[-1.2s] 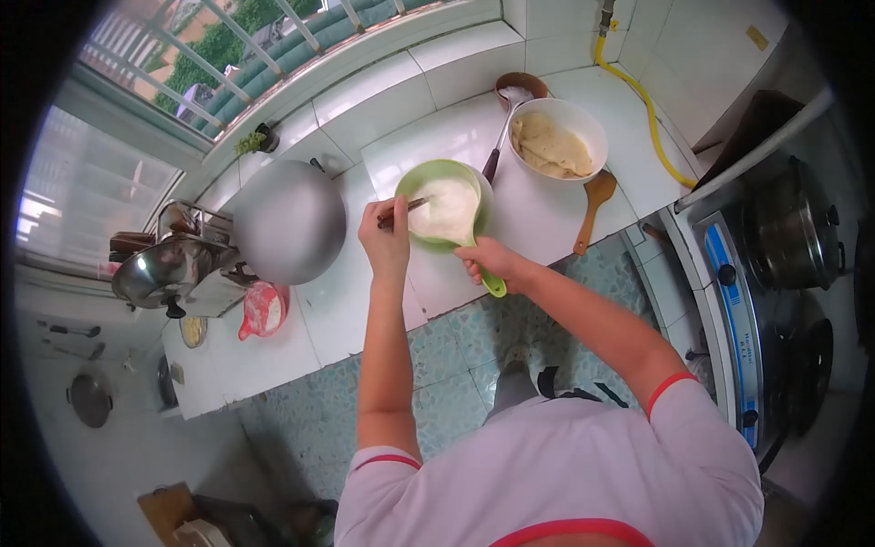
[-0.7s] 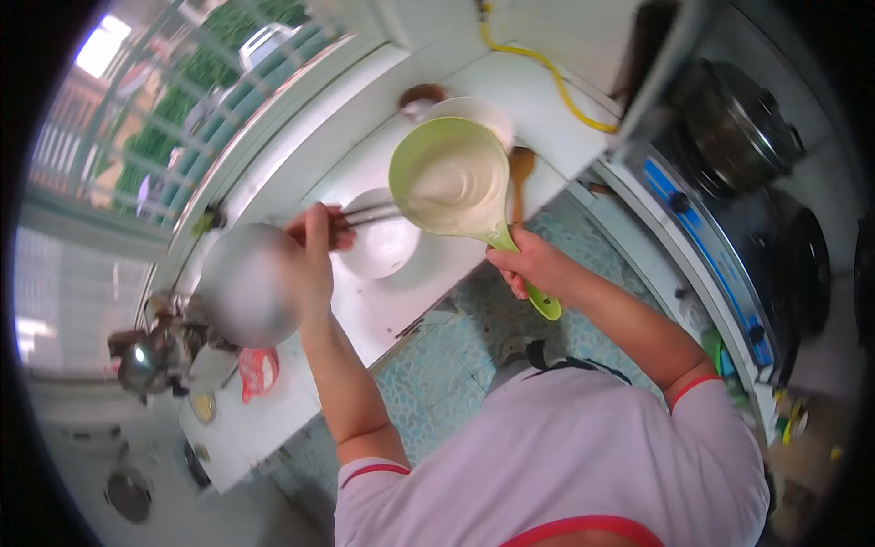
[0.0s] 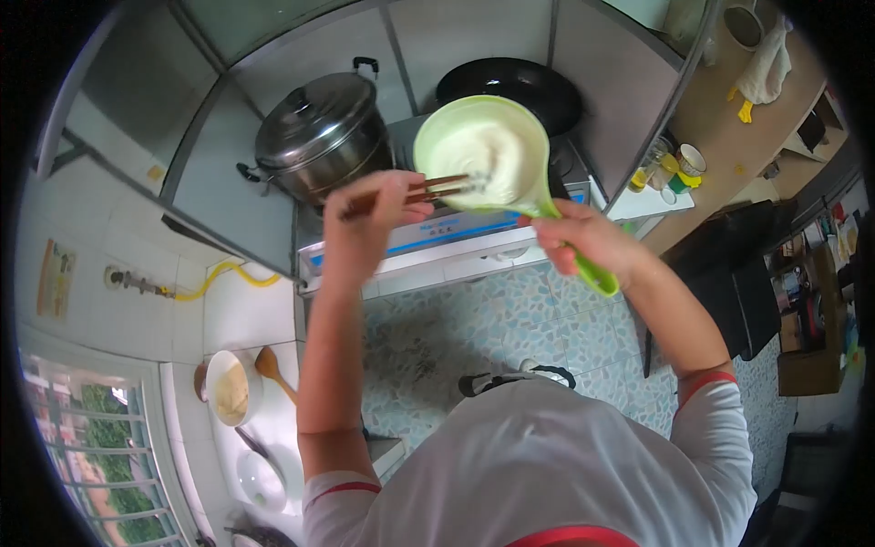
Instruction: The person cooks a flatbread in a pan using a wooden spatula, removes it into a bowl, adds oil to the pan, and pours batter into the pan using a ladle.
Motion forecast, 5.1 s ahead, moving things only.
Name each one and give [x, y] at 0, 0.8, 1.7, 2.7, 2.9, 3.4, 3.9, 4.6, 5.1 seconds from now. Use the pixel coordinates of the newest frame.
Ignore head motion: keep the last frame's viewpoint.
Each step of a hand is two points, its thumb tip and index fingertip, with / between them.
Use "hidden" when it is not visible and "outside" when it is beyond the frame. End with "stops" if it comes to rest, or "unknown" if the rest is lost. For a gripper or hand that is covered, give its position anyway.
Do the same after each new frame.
green plastic ladle: [485, 157] [566, 75] [543, 60] [535, 54] [534, 56] [536, 57] [549, 62] [559, 69] [403, 202]
pair of brown chopsticks: [414, 193] [485, 59] [459, 68] [465, 52] [469, 51] [507, 69] [469, 69] [569, 87] [429, 222]
left hand: [384, 173]/[400, 173] [468, 40]/[476, 50] [437, 54]/[448, 60] [449, 35]/[458, 45] [454, 36]/[463, 45] [501, 55]/[502, 64] [452, 55]/[461, 62] [545, 116]/[535, 108] [483, 257]/[477, 236]
right hand: [534, 228]/[534, 236] [587, 113]/[591, 119] [558, 90]/[563, 98] [551, 86]/[553, 91] [549, 88]/[551, 92] [536, 82]/[535, 85] [558, 75]/[559, 76] [580, 96]/[575, 102] [436, 233]/[431, 258]

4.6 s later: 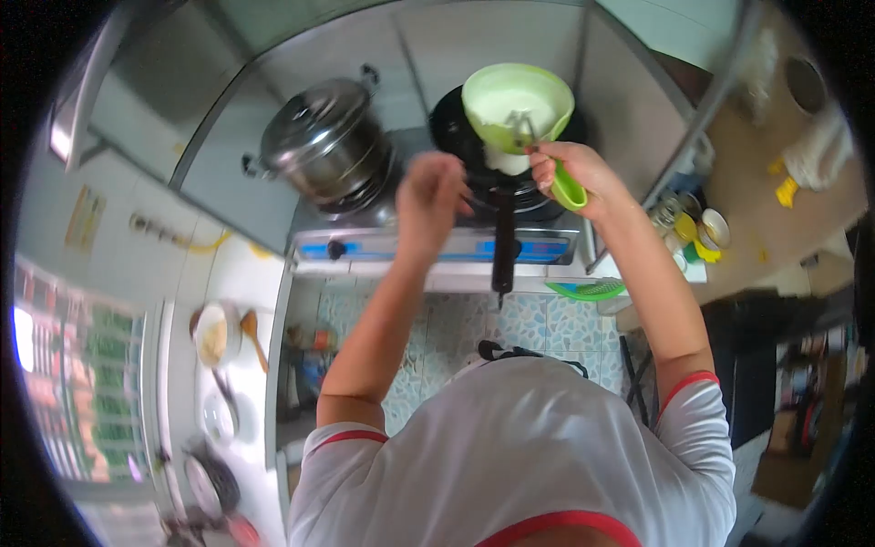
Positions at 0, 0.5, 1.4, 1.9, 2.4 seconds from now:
green plastic ladle: [520, 109] [297, 251] [187, 432] [200, 418] [203, 409]
pair of brown chopsticks: [525, 133] [309, 274] [197, 441] [210, 427] [211, 420]
left hand: [468, 171]/[467, 158] [336, 317]/[344, 295] [218, 445]/[212, 438] [225, 438]/[224, 432] [268, 358]/[254, 346]
right hand: [534, 145]/[527, 152] [314, 284]/[320, 298] [264, 253]/[271, 252] [480, 114]/[477, 104] [590, 196]/[583, 194]

